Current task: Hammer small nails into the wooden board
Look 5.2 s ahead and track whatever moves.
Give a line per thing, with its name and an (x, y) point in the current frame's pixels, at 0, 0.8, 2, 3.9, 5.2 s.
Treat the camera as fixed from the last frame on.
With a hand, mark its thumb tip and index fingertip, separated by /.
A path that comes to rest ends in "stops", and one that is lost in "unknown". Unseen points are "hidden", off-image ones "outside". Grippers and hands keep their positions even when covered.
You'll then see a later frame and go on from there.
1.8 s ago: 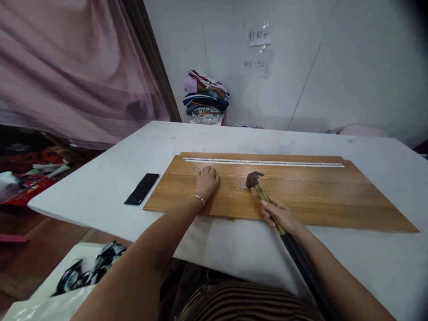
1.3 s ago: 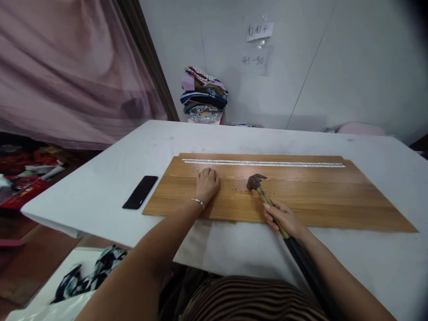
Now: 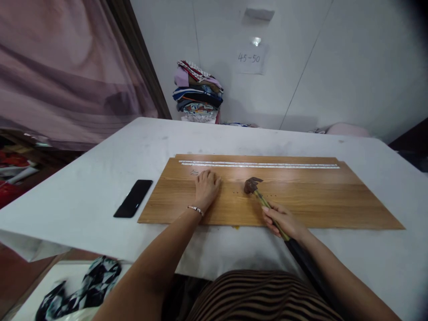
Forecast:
claw hammer with yellow and black handle: (286, 237) (292, 241) (286, 237) (205, 255) (218, 241)
left hand: (219, 178)/(217, 177) (219, 180)/(217, 177) (218, 180)/(216, 177) (230, 199)/(235, 208) (236, 191)/(240, 200)

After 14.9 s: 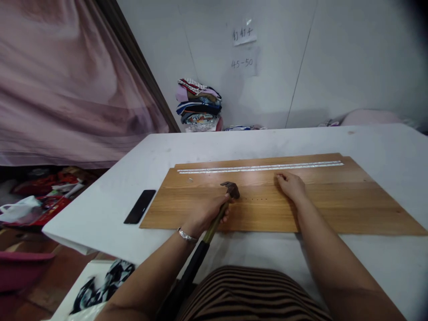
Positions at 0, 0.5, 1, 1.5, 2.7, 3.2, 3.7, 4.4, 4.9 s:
claw hammer with yellow and black handle: (207, 238) (207, 238) (207, 238) (211, 197) (280, 222) (282, 223) (274, 222) stops
left hand: (228, 192)/(233, 202) (228, 192)/(233, 202) (228, 193)/(233, 202) (209, 149)/(217, 156) (214, 187)/(213, 184) stops
right hand: (279, 176)/(276, 174) (279, 175)/(276, 174) (279, 175)/(276, 174) (265, 174)/(261, 172) (247, 199)/(242, 198) (248, 201)/(242, 191) (244, 205)/(239, 197) stops

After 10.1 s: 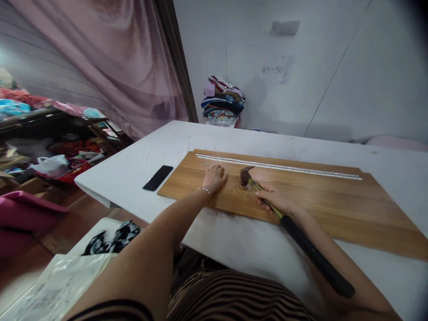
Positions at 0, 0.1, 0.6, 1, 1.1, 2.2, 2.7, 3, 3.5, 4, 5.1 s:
claw hammer with yellow and black handle: (279, 215) (279, 215) (278, 215) (279, 215) (279, 215) (281, 229) (283, 228) (284, 227) (282, 229) stops
right hand: (254, 196)/(249, 190) (254, 196)/(249, 191) (253, 196)/(247, 189) (252, 196)/(246, 190) (252, 196)/(246, 189) (259, 199)/(264, 199) (258, 199)/(259, 196) (260, 198)/(259, 195) (258, 202)/(259, 200) (260, 201)/(263, 200) (259, 201)/(263, 201)

